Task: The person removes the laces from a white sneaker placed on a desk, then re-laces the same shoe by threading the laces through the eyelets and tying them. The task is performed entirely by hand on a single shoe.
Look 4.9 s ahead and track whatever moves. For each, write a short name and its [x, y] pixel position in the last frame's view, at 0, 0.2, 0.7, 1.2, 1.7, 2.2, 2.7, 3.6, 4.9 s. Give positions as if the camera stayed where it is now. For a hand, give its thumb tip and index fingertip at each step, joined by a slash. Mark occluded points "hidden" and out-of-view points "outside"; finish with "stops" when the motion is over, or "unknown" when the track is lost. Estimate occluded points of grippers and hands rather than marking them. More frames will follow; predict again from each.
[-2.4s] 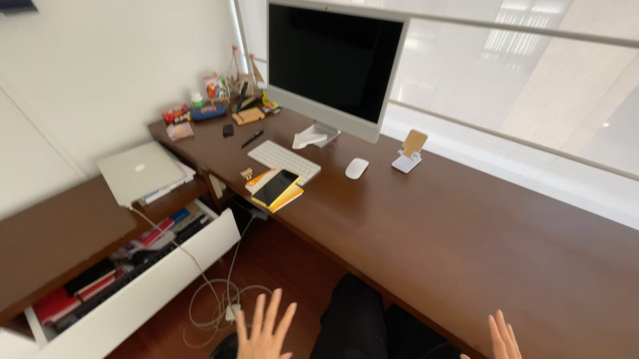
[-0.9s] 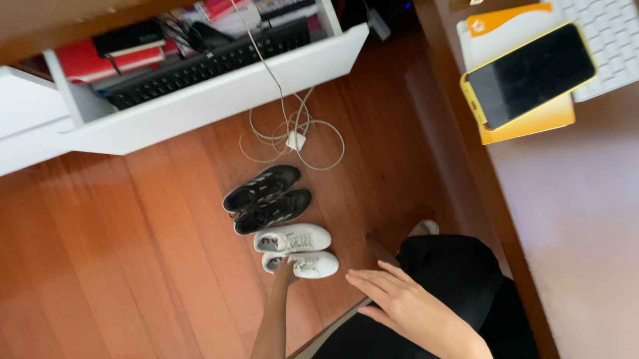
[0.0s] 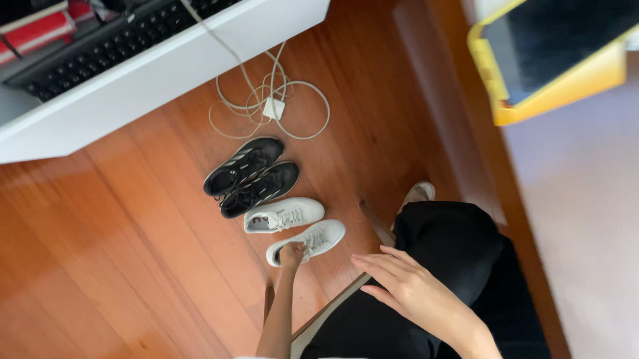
white sneaker: [307, 243] [304, 243] [222, 255] [370, 230] [383, 220] [404, 210] [385, 212] stops
white shoelace: [315, 240] [312, 243] [209, 269] [349, 233] [380, 225] [381, 213] [381, 213] [373, 221] [377, 215]
left hand: [309, 239]/[303, 238] [301, 249]/[298, 249] [188, 295]/[181, 291] [311, 241]/[314, 238] [362, 236]/[362, 228] [370, 245]/[374, 228] [346, 213]/[346, 201] [363, 214]/[376, 207] [361, 216]/[365, 208]
right hand: [365, 291]/[355, 258] [368, 289]/[361, 261] [467, 259]/[467, 232] [409, 294]/[428, 269] [419, 251]/[425, 234] [392, 243]/[398, 219] [414, 240]/[414, 235] [380, 227]/[378, 214] [379, 233]/[382, 229]

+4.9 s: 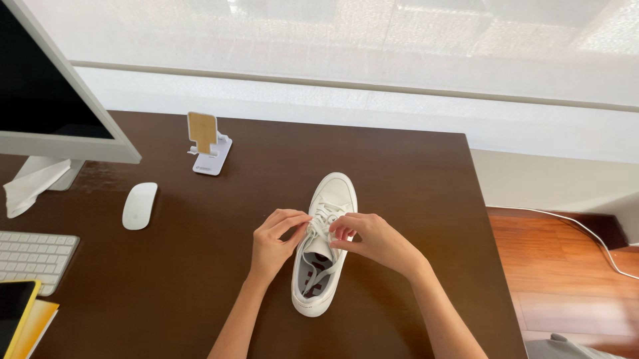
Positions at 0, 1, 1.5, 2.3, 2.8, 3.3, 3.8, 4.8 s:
white sneaker: [323, 243] [323, 243] [323, 243] [302, 241] [298, 245] [297, 248] [303, 246] [291, 236]
white shoelace: [324, 220] [322, 225] [321, 223] [313, 219] stops
left hand: [307, 224]/[308, 216] [307, 240]/[303, 215] [310, 232]/[311, 225] [322, 234]/[315, 229] [318, 233]/[316, 227] [310, 236]/[302, 239] [307, 232]/[309, 227] [314, 234]/[311, 231]
right hand: [330, 245]/[334, 236] [356, 233]/[354, 227] [327, 249]/[323, 230] [324, 237]/[334, 221] [328, 235]/[333, 223] [323, 240]/[328, 232] [325, 236]/[327, 233] [318, 235]/[321, 225]

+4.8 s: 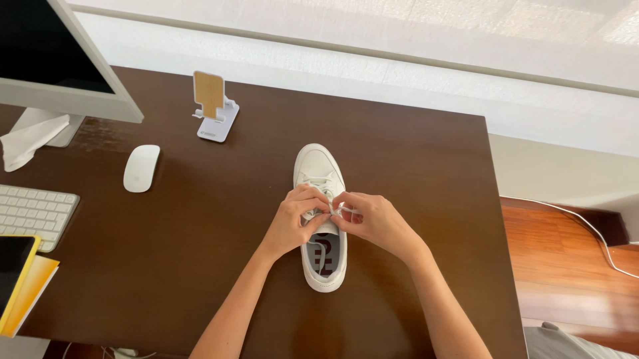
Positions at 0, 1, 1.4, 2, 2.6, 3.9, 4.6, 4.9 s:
white shoelace: [326, 202] [328, 208] [332, 200] [325, 197] [320, 198] [324, 198] [328, 190] [331, 191]
left hand: [328, 218]/[325, 215] [330, 219]/[326, 208] [331, 220]/[334, 214] [311, 198]/[307, 197] [315, 213]/[311, 198] [327, 220]/[313, 216] [313, 196]/[302, 205] [315, 197]/[305, 206]
right hand: [333, 219]/[336, 209] [340, 223]/[347, 214] [344, 220]/[349, 210] [345, 220]/[349, 212] [338, 219]/[345, 209] [328, 216]/[327, 211] [339, 215]/[339, 214] [344, 208]/[350, 207]

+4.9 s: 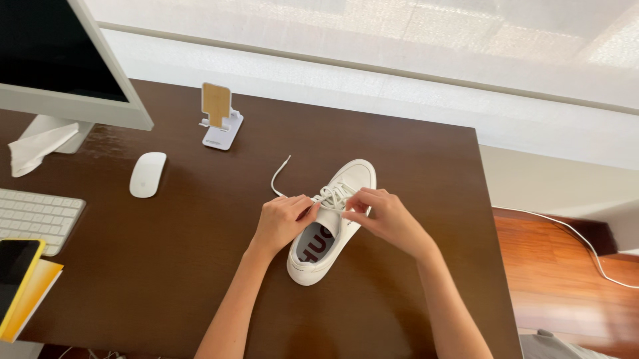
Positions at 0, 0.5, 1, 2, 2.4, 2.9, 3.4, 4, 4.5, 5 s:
white shoelace: [333, 197] [338, 204] [338, 204] [332, 207] [335, 210] [353, 209] [352, 208] [336, 205] stops
left hand: [317, 203]/[308, 211] [319, 207]/[308, 215] [321, 207]/[311, 214] [321, 219]/[317, 217] [321, 220]/[315, 221] [314, 215]/[306, 217] [320, 215]/[322, 207] [323, 213]/[324, 197] [320, 206]/[330, 198] [319, 206]/[322, 202]
right hand: [346, 215]/[352, 214] [342, 242]/[350, 244] [344, 238]/[345, 238] [327, 221]/[332, 213] [333, 226]/[335, 229] [424, 207]/[407, 215] [376, 203]/[367, 199] [345, 222]/[325, 214] [343, 203]/[339, 212] [338, 207]/[334, 208]

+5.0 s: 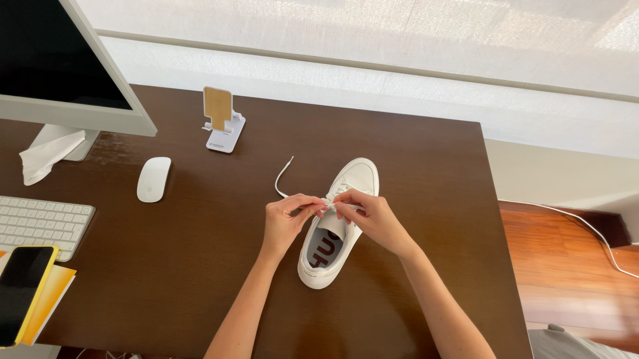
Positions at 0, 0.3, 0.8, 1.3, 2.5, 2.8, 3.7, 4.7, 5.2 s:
white shoelace: [334, 202] [334, 203] [335, 203] [342, 203] [349, 207] [346, 206] [342, 206] [343, 206] [347, 209]
right hand: [338, 206]/[334, 207] [337, 207]/[335, 207] [339, 208]/[335, 205] [356, 213]/[353, 207] [360, 225]/[364, 230] [346, 212]/[355, 213] [331, 215]/[338, 212] [332, 218]/[338, 218] [353, 223]/[358, 227]

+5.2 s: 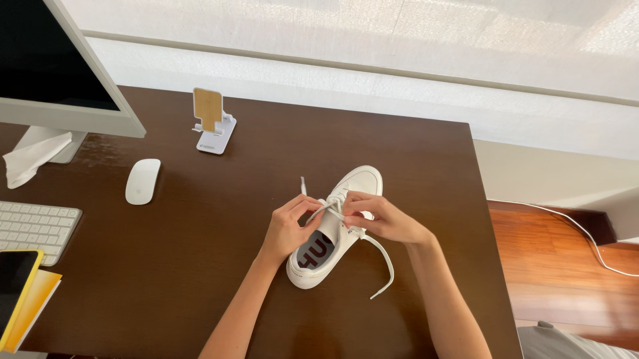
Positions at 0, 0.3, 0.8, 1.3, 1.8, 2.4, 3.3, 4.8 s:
left hand: [321, 212]/[320, 208] [322, 211]/[320, 207] [324, 210]/[321, 205] [324, 212]/[320, 206] [325, 212]/[321, 208] [327, 215]/[326, 207] [326, 211]/[324, 203] [337, 224]/[343, 205]
right hand: [346, 222]/[351, 227] [394, 258]/[400, 256] [333, 214]/[338, 206] [335, 212]/[337, 215] [349, 225]/[352, 224] [335, 217]/[341, 214] [335, 231]/[338, 228] [362, 209]/[358, 201]

